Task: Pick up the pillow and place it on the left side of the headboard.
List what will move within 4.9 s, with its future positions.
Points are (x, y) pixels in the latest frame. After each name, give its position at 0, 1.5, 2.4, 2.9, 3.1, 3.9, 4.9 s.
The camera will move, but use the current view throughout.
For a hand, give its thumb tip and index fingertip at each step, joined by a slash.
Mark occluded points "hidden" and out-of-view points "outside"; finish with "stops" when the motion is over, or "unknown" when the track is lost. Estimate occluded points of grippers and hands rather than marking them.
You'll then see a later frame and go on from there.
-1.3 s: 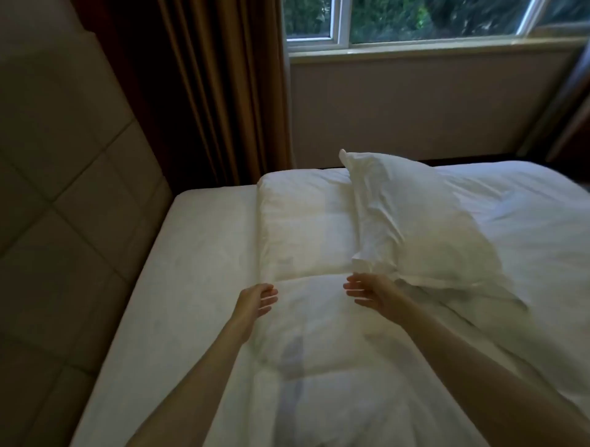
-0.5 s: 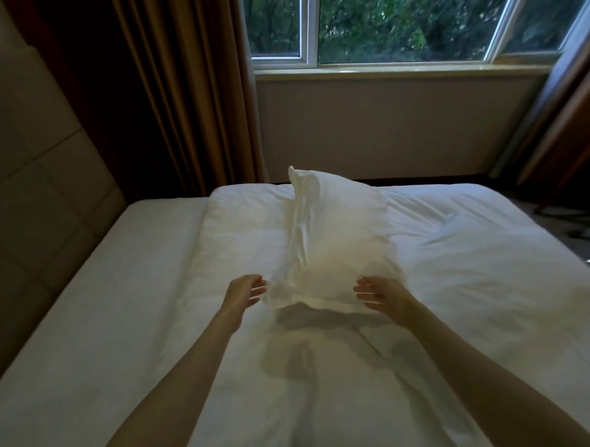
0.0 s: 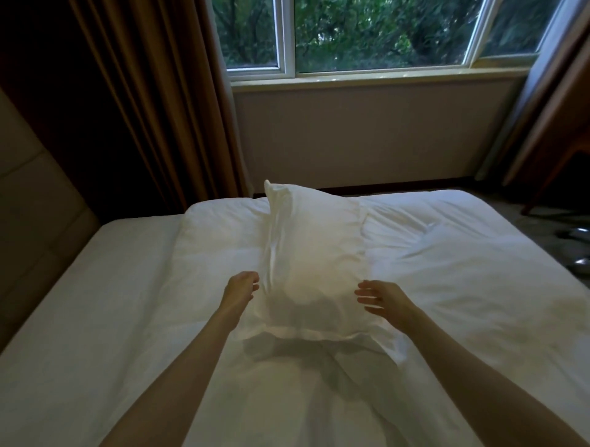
plump white pillow: (316, 263) (314, 256) (262, 266) (154, 270) (90, 279) outside outside
left hand: (255, 276)/(259, 276) (269, 238)/(270, 248) (174, 222)/(187, 236) (3, 208)/(33, 233) outside outside outside
right hand: (365, 285)/(357, 288) (347, 227)/(339, 235) (305, 212)/(298, 218) (197, 190)/(205, 197) (125, 196)/(145, 201) outside/(20, 226) outside

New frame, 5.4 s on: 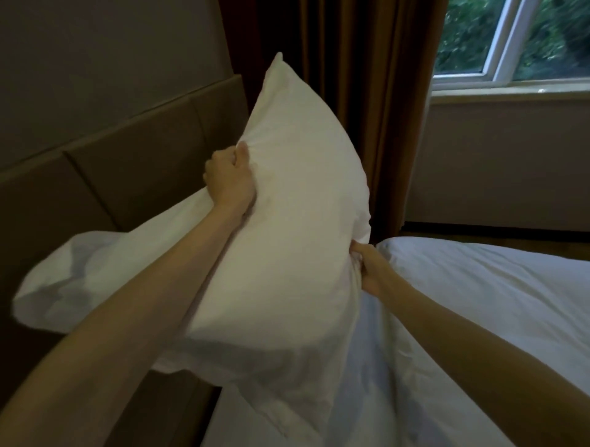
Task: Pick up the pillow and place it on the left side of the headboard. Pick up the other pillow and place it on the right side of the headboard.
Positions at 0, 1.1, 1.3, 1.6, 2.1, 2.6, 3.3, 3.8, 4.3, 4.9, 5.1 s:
plump white pillow: (267, 240) (276, 273) (276, 270) (275, 270) (272, 272) (273, 268) (276, 264) stops
left hand: (237, 143)/(246, 169) (267, 235)/(256, 239) (255, 247)/(238, 255) (243, 243)/(235, 248) (217, 284)/(211, 283) (268, 272)/(264, 255) (229, 297)/(230, 298) (264, 310)/(275, 306) (353, 417)/(373, 420) outside outside
right hand: (342, 240)/(334, 242) (320, 271)/(320, 277) (317, 283)/(315, 292) (309, 296)/(307, 304) (309, 264)/(320, 260) (305, 311)/(309, 316) (319, 311)/(316, 315) (376, 319)/(372, 327) (554, 421)/(509, 408) outside outside

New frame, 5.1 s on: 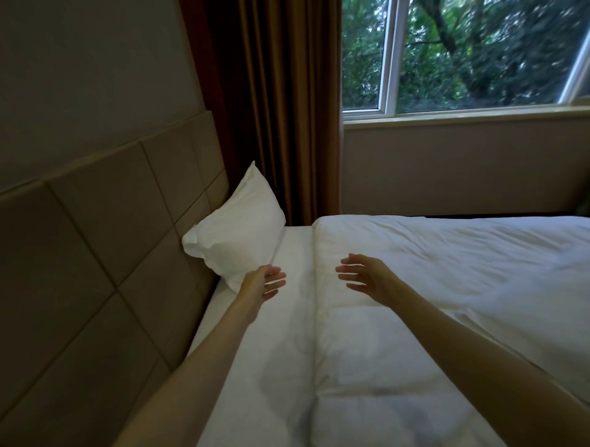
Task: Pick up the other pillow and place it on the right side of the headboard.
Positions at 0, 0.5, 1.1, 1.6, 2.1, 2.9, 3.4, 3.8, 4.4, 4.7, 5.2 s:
flat wrinkled white pillow: (544, 323) (544, 323) (544, 323) (544, 323) (544, 323) (544, 323) (544, 323) outside outside outside (550, 284)
left hand: (273, 269)/(282, 272) (326, 266)/(336, 270) (502, 282)/(514, 288) (545, 271)/(549, 276) (559, 264)/(557, 268) (569, 281)/(546, 277) (555, 295)/(513, 286) (569, 296)/(536, 290) outside outside (550, 213)/(523, 203)
right hand: (348, 259)/(340, 265) (415, 265)/(405, 271) outside outside outside outside outside outside outside outside outside/(582, 257)

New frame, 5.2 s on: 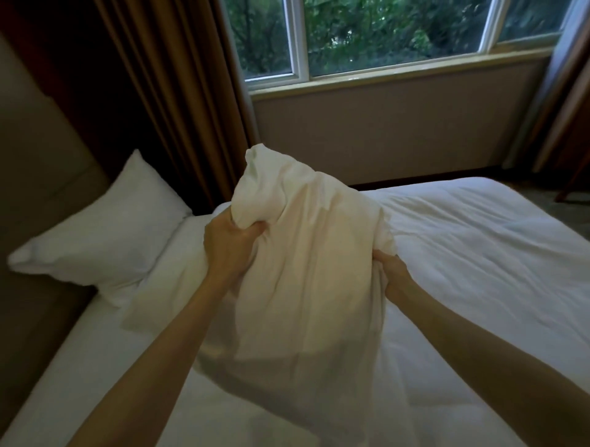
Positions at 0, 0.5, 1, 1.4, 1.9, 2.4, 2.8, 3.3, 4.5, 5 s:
flat wrinkled white pillow: (300, 290) (164, 356) (160, 362) (148, 343) (85, 327) outside outside outside outside outside
left hand: (264, 220)/(251, 207) (94, 274)/(87, 275) (84, 282)/(73, 283) (74, 263)/(56, 276) outside outside outside outside outside outside
right hand: (367, 248)/(375, 246) (252, 293)/(267, 290) (247, 288)/(252, 289) (238, 277)/(237, 278) (171, 264)/(177, 265) (65, 291)/(74, 281) (31, 320)/(36, 320) outside outside outside

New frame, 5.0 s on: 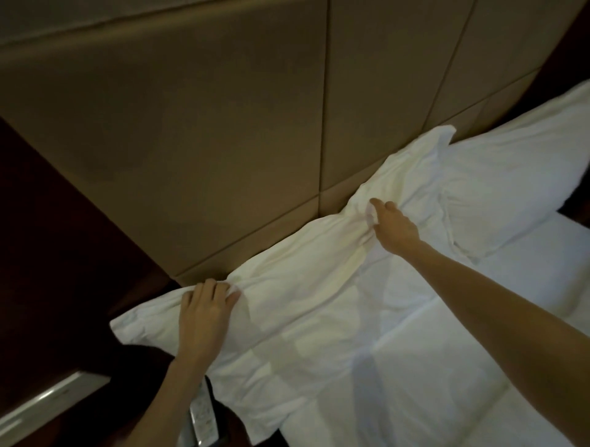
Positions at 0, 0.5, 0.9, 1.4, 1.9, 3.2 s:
flat wrinkled white pillow: (309, 290) (313, 288) (329, 273) (322, 278) (330, 275) (386, 247)
left hand: (233, 296)/(223, 298) (234, 282)/(235, 292) (250, 231)/(254, 243) (251, 270)/(259, 251) (338, 233)/(342, 203) (439, 186)/(446, 173)
right hand: (380, 222)/(374, 200) (387, 213)/(391, 213) (454, 179)/(473, 174) (396, 186)/(398, 172) (433, 202)/(436, 182) (468, 286)/(461, 286)

